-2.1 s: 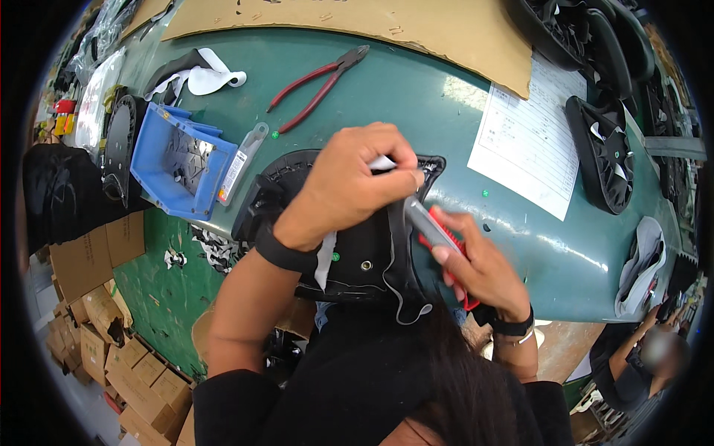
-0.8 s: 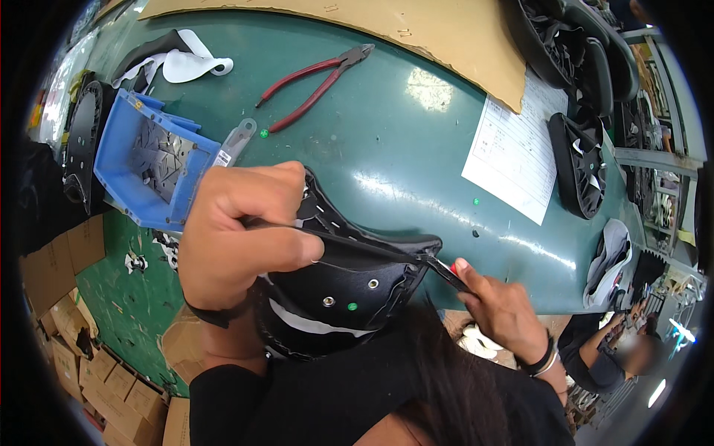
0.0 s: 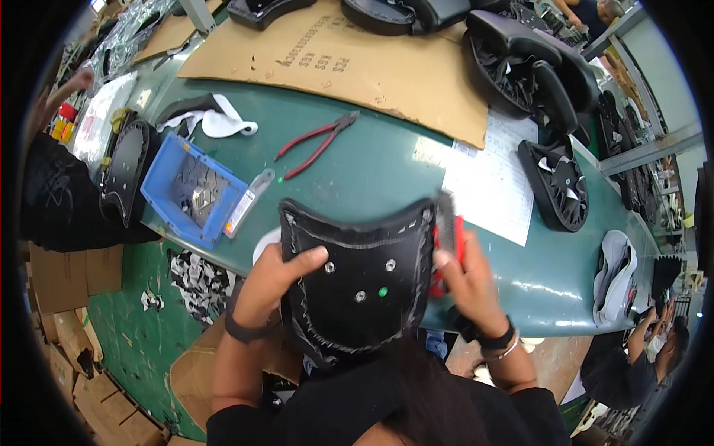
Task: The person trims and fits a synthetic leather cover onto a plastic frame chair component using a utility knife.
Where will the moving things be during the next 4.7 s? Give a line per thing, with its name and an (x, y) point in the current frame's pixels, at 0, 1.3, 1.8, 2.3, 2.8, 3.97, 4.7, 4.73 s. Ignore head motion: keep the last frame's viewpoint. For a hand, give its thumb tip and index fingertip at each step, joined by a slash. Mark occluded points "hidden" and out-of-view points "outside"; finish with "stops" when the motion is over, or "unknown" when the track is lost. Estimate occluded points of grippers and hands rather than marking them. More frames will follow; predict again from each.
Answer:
red utility knife: (448, 236) (483, 321) (441, 281) (460, 330) (457, 334) (436, 299) (432, 274) (435, 281)
black leather chair pad: (357, 279) (170, 85) (170, 85) (170, 85) (170, 85) hidden hidden hidden
black leather chair pad: hidden (379, 292) (371, 283) (377, 280) (384, 270) (352, 249) (353, 267) (352, 256)
black and white leather strip: hidden hidden hidden hidden (401, 252) (381, 215) (369, 235) (363, 224)
left hand: (324, 245)/(321, 232) (346, 269)/(344, 238) (405, 301)/(409, 289) (424, 302)/(435, 290) (390, 229)/(385, 239) (384, 176)/(367, 193) (378, 225)/(357, 234) (362, 210)/(345, 222)
right hand: (439, 251)/(443, 239) (470, 340)/(463, 323) (454, 309)/(443, 270) (469, 348)/(464, 316) (456, 359)/(459, 318) (438, 313)/(444, 276) (440, 295)/(429, 258) (441, 303)/(433, 265)

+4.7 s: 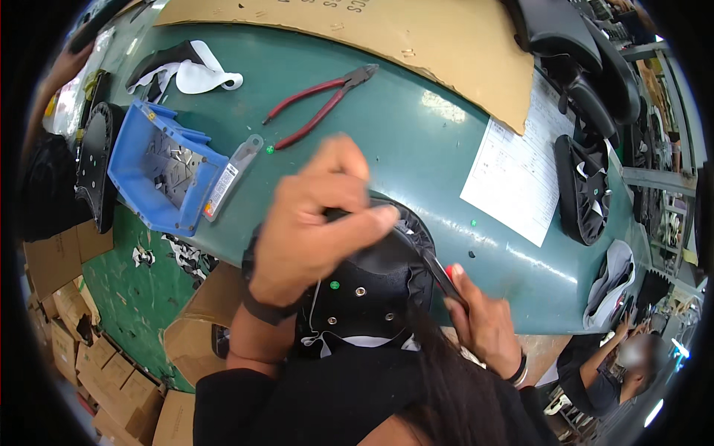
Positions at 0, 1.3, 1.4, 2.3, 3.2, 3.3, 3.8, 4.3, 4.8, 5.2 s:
red utility knife: (446, 281) (453, 298) (452, 294) (445, 249) (463, 248) (458, 246) (482, 232) (449, 263) (418, 310) (447, 277)
black leather chair pad: (363, 282) (355, 272) (354, 272) (354, 259) (341, 257) (341, 257) (336, 247) (337, 245) (340, 246) (320, 225)
black and white leather strip: (379, 240) (416, 289) (422, 295) (396, 254) (342, 329) (327, 351) hidden hidden hidden hidden
black and white leather strip: hidden hidden hidden hidden hidden hidden (396, 238) (387, 250) (397, 272) (386, 284)
left hand: (379, 222)/(355, 233) (429, 261)/(395, 277) (435, 262)/(401, 279) (401, 209)/(372, 229) (303, 406)/(296, 388) (255, 415)/(264, 396) (420, 232)/(400, 233) (410, 241)/(398, 243) (411, 234)/(409, 236) (402, 264)/(381, 257)
right hand: (448, 304)/(447, 265) (452, 318)/(467, 285) (452, 313)/(467, 279) (442, 268)/(461, 229) (438, 266)/(465, 220) (416, 275)/(468, 211) (471, 255)/(482, 213) (449, 287)/(451, 246) (416, 328)/(417, 288) (458, 300)/(451, 263)

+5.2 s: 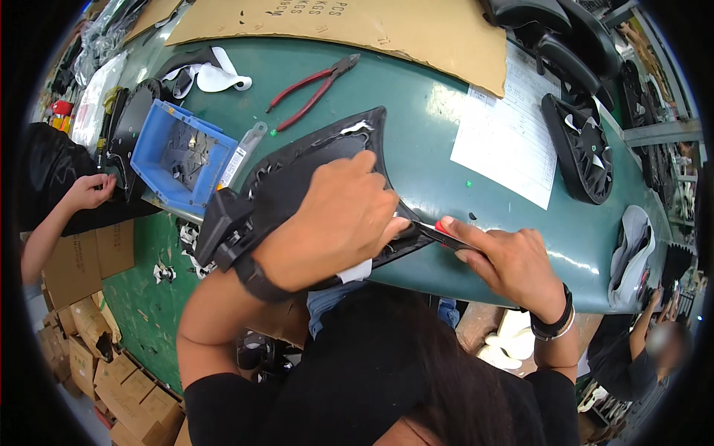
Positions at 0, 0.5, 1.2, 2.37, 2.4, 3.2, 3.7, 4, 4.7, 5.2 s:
red utility knife: (448, 235) (442, 250) (440, 265) (496, 189) (494, 188) (478, 232) (468, 231) (483, 271) (491, 278) (466, 224)
black leather chair pad: (324, 201) (329, 214) (247, 2) stops
black leather chair pad: hidden hidden hidden outside outside (409, 251) (396, 248) (395, 236) (412, 200) (373, 223)
black and white leather strip: (385, 240) (374, 182) (253, 237) hidden hidden hidden hidden hidden hidden hidden
black and white leather strip: hidden hidden hidden hidden hidden hidden hidden hidden (441, 198) (422, 217)
left hand: (398, 218)/(377, 212) (372, 148)/(341, 148) (59, 175)/(94, 204) outside outside (413, 210)/(423, 162) (412, 262)/(427, 236) (445, 259)/(444, 248) (433, 188)/(411, 198) (435, 218)/(412, 217)
right hand: (464, 260)/(451, 220) (449, 273)/(451, 233) (438, 290)/(451, 245) (492, 199)/(483, 198) (493, 198)/(483, 197) (474, 246)/(474, 229) (486, 257)/(459, 221) (499, 293)/(491, 262) (490, 303)/(495, 264) (478, 253)/(473, 210)

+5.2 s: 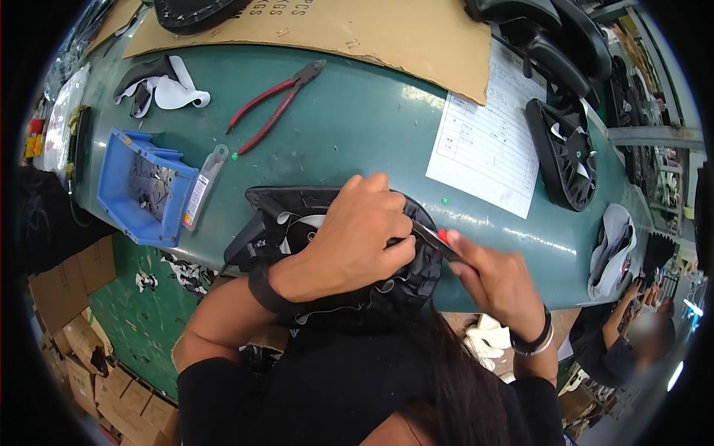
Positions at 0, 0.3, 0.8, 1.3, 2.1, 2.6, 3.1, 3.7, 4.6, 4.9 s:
red utility knife: (442, 243) (451, 294) (435, 207) (439, 253) (450, 263) (444, 267) (431, 276) (436, 233) (427, 269) (429, 275)
black leather chair pad: (346, 251) (351, 249) (368, 257) (360, 262) (335, 240) (324, 224) (322, 222) (323, 234) (313, 227) (319, 230)
black and white leather strip: (396, 243) (322, 218) (366, 220) (384, 220) (366, 300) (373, 287) (370, 254) (389, 232) (375, 251) (339, 206)
left hand: (410, 243)/(386, 243) (289, 173)/(290, 186) (361, 213)/(349, 211) (401, 219)/(376, 211) (414, 268)/(392, 261) (406, 244)/(384, 244) (394, 183)/(363, 204) (411, 185)/(382, 191) (382, 232)/(362, 232) (326, 169)/(293, 172)
right hand: (455, 270)/(450, 231) (450, 313)/(459, 276) (460, 228)/(437, 193) (447, 281)/(448, 239) (456, 284)/(446, 251) (456, 287)/(452, 254) (427, 293)/(442, 261) (431, 246)/(440, 208) (436, 303)/(430, 267) (432, 297)/(439, 263)

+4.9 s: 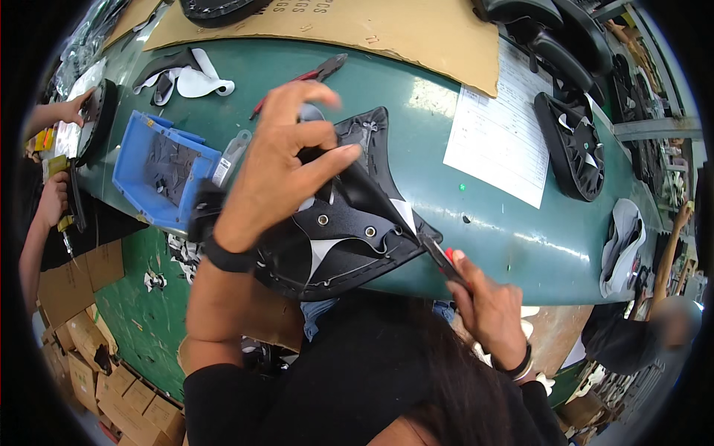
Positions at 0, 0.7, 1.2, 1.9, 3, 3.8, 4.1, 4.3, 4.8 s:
red utility knife: (446, 264) (433, 267) (511, 164) (501, 193) (460, 223) (504, 279) (476, 269) (481, 299) (481, 250)
black leather chair pad: (340, 217) (344, 257) (312, 76) outside hidden hidden hidden hidden hidden
black leather chair pad: (520, 11) (520, 11) (520, 11) outside (397, 256) (411, 245) (403, 241) (434, 218) (388, 252)
black and white leather strip: (363, 190) (197, 344) hidden hidden hidden hidden hidden hidden hidden
black and white leather strip: hidden hidden hidden hidden hidden hidden (425, 268) (441, 244) (434, 246)
left hand: (351, 154)/(319, 157) (50, 280)/(76, 295) (200, 93)/(223, 89) (489, 15)/outside (410, 271)/(424, 239) (450, 273)/(434, 267) (441, 262)/(410, 261) (418, 229)/(375, 235) (444, 253)/(426, 238)
right hand: (450, 287)/(456, 251) (430, 288)/(444, 247) (505, 165)/(501, 158) (494, 198)/(489, 195) (477, 244)/(454, 212) (498, 296)/(511, 260) (485, 294)/(479, 255) (481, 323)/(488, 286) (490, 271)/(487, 233)

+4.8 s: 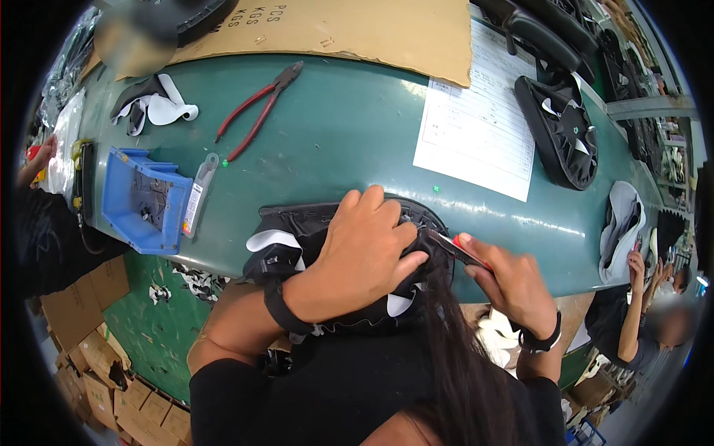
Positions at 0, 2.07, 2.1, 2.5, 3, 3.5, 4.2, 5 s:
red utility knife: (460, 251) (442, 241) (446, 252) (449, 257) (459, 276) (459, 288) (444, 248) (413, 286)
black leather chair pad: (357, 262) (360, 184) (361, 148) (358, 247) (355, 253) (379, 262) (351, 230) (310, 232)
black and white leather strip: (407, 251) (371, 213) (362, 208) (398, 285) (401, 293) (408, 260) (391, 238) (352, 212)
left hand: (419, 257)/(397, 244) (374, 217)/(363, 222) (358, 198)/(354, 211) (406, 280)/(388, 270) (422, 271)/(399, 262) (394, 221)/(368, 230) (414, 192)/(387, 201) (357, 132)/(357, 151)
right hand: (472, 272)/(465, 233) (459, 271)/(446, 228) (458, 281)/(450, 236) (468, 278)/(455, 243) (471, 297)/(463, 260) (454, 309)/(466, 273) (439, 267)/(454, 230) (422, 302)/(410, 269)

